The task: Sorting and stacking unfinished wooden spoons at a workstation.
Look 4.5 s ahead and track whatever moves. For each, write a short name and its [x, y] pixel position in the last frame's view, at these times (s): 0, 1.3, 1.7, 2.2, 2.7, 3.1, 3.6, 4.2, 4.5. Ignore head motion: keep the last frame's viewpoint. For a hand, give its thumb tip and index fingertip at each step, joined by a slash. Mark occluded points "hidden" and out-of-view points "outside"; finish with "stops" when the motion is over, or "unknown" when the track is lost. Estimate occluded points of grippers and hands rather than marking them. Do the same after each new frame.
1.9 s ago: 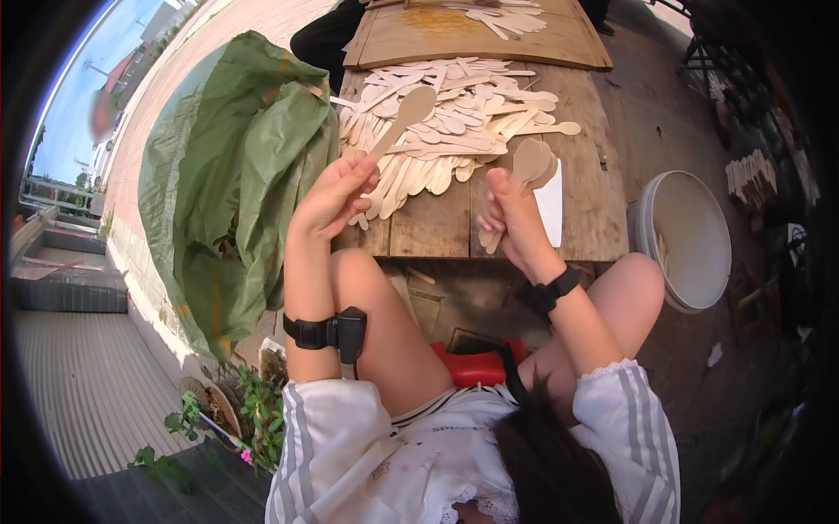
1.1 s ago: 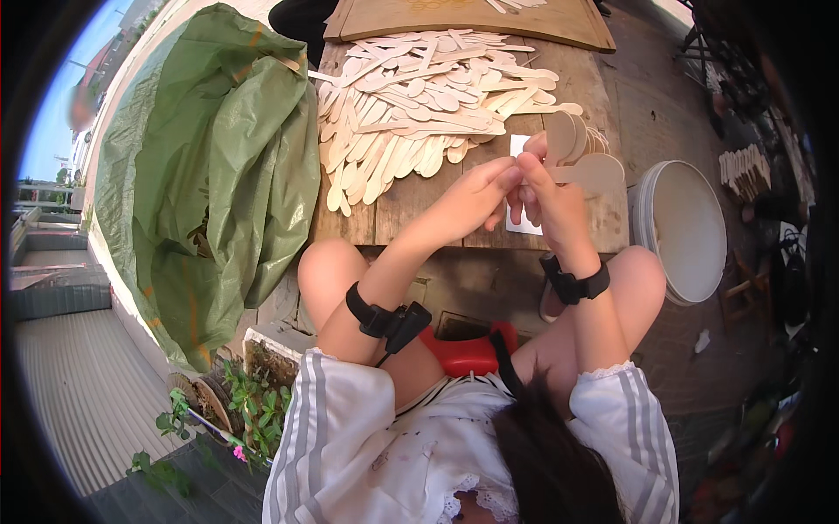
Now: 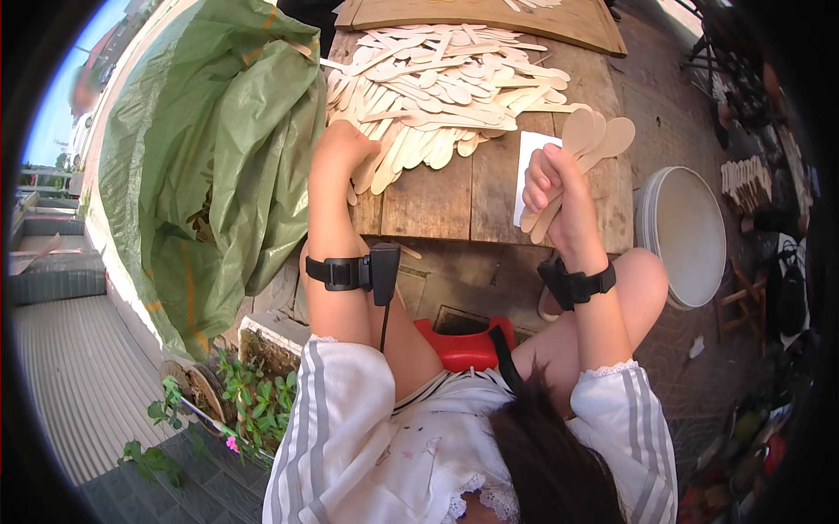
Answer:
bundle of wooden spoons: [574, 164] [560, 170] [563, 167] [558, 166] [553, 167] [548, 174] [561, 169] [574, 159] [571, 158]
wooden spoon: [374, 157] [539, 175] hidden hidden hidden hidden hidden hidden hidden
wooden spoon: hidden hidden hidden hidden [370, 127] [516, 177] [546, 178] [563, 163] [559, 164]
wooden spoon: hidden hidden hidden hidden hidden hidden [450, 170] [463, 172] [470, 175]
left hand: [377, 150]/[362, 153] [502, 211]/[490, 218] [385, 135]/[373, 135] [387, 148]/[370, 157] [369, 136]/[361, 146] [506, 182]/[499, 191] [419, 162]/[393, 144] [441, 169]/[412, 145] [444, 169]/[417, 140]
right hand: [552, 146]/[558, 180] [530, 151]/[520, 163] [531, 146]/[533, 166] [526, 151]/[534, 173] [524, 148]/[531, 170] [514, 154]/[501, 165] [547, 141]/[545, 168] [554, 138]/[557, 166] [554, 140]/[558, 168]

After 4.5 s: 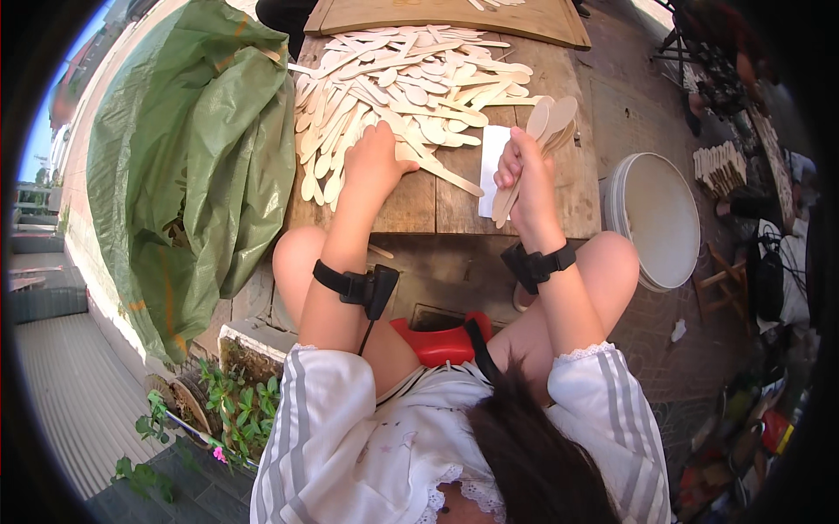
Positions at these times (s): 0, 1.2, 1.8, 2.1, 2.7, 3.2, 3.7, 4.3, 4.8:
bundle of wooden spoons: [535, 147] [457, 183] [503, 161] [509, 158] [544, 158] [475, 171] [483, 162] [461, 159] [499, 150]
wooden spoon: hidden hidden [426, 161] [425, 152] [426, 159] [461, 182] hidden hidden hidden
wooden spoon: hidden hidden hidden hidden [421, 171] [421, 171] [396, 167] [445, 155] [487, 141]
wooden spoon: hidden hidden [454, 152] [454, 152] [454, 152] [454, 152] [454, 152] [442, 151] [437, 150]
left hand: [414, 166]/[387, 139] [427, 149]/[428, 133] [410, 157]/[406, 131] [403, 152]/[399, 131] [393, 150]/[396, 145] [439, 154]/[444, 147] [391, 144]/[366, 124] [429, 131]/[429, 130] [409, 144]/[386, 130]
right hand: [517, 130]/[522, 157] [429, 188]/[440, 201] [474, 150]/[488, 172] [479, 149]/[493, 171] [521, 126]/[536, 158] [440, 184]/[453, 191] [459, 156]/[476, 182] [434, 174]/[434, 169] [469, 142]/[471, 164]

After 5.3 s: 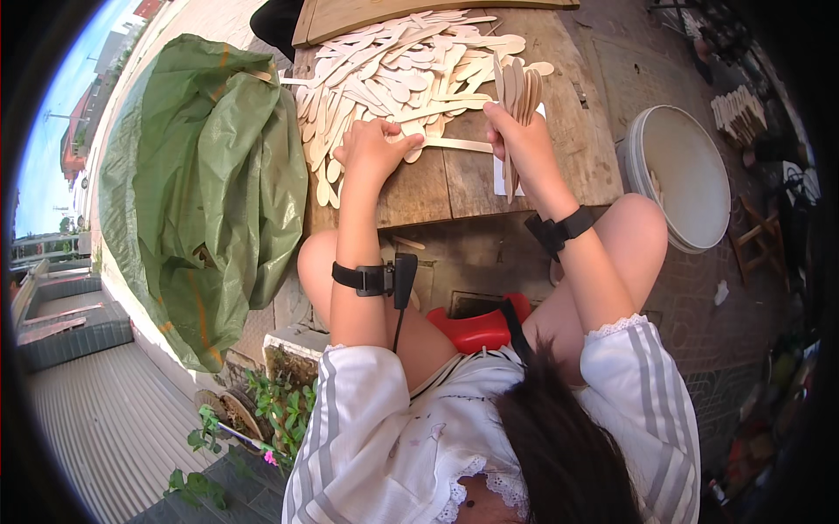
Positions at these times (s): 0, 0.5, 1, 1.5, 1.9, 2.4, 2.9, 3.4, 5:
bundle of wooden spoons: [516, 115] [510, 112] [457, 156] [480, 131] [491, 123] [458, 153] [481, 131] [487, 120] [545, 93]
wooden spoon: [446, 143] [424, 131] [437, 161] [464, 128] hidden hidden hidden hidden hidden
wooden spoon: hidden hidden hidden hidden [392, 131] [434, 178] [466, 139] [468, 126] hidden
wooden spoon: hidden hidden hidden hidden [448, 145] [448, 145] [448, 145] [448, 145] [458, 113]
left hand: [413, 144]/[395, 137] [397, 144]/[386, 141] [429, 161]/[425, 145] [399, 171]/[377, 176] [368, 146]/[350, 149] [403, 147]/[409, 145] [411, 136]/[387, 141] [385, 117]/[370, 120] [438, 153]/[427, 161]
right hand: [487, 107]/[492, 132] [485, 105]/[495, 129] [428, 179]/[432, 170] [452, 136]/[467, 152] [461, 120]/[469, 139] [427, 182]/[427, 161] [452, 134]/[459, 150] [456, 124]/[462, 136] [514, 82]/[509, 82]

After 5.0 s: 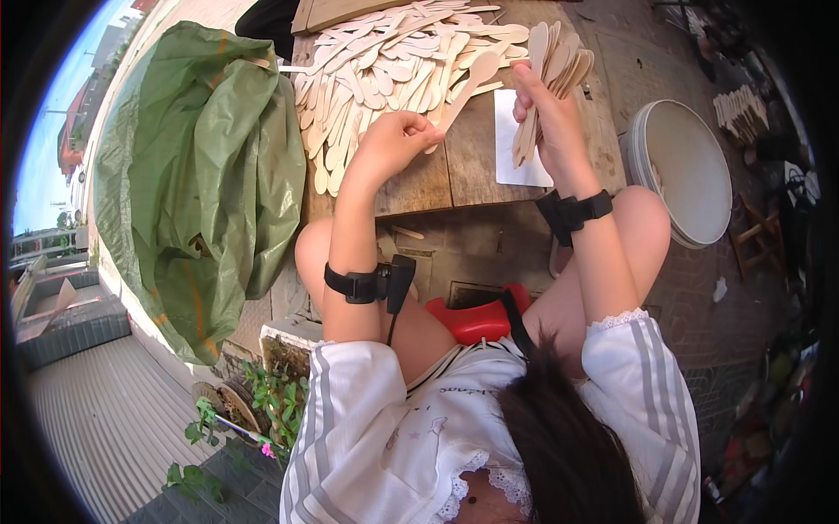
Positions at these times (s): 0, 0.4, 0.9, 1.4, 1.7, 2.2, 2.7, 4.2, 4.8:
bundle of wooden spoons: [551, 81] [504, 106] [508, 102] [534, 91] [497, 107] [650, 100] [688, 135] [491, 105] [454, 94]
wooden spoon: [461, 100] [484, 92] [495, 84] [520, 67] hidden hidden hidden hidden hidden
wooden spoon: hidden hidden hidden [428, 101] [446, 132] [656, 69] hidden hidden hidden
wooden spoon: hidden hidden hidden hidden hidden hidden [410, 104] [471, 88] hidden
left hand: [440, 141]/[429, 148] [459, 135]/[454, 141] [405, 138]/[382, 139] [374, 110]/[375, 109] [395, 108]/[394, 101] [380, 121]/[364, 125] [396, 140]/[384, 130] [426, 142]/[413, 130] [416, 136]/[415, 128]
right hand: [520, 70]/[514, 70] [467, 107]/[465, 111] [478, 101]/[480, 114] [498, 83]/[504, 95] [467, 124]/[479, 131] [661, 75]/[654, 88] [717, 128]/[705, 120] [456, 112]/[466, 122] [453, 122]/[459, 108]

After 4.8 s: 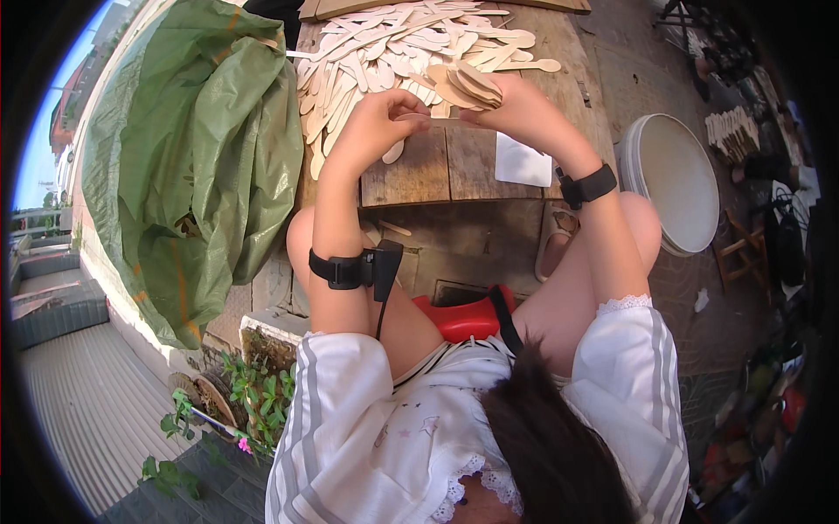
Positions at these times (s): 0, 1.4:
bundle of wooden spoons: [465, 89] [721, 178]
left hand: [422, 127]/[422, 119] [398, 139]/[383, 137]
right hand: [462, 116]/[468, 104] [724, 156]/[722, 159]

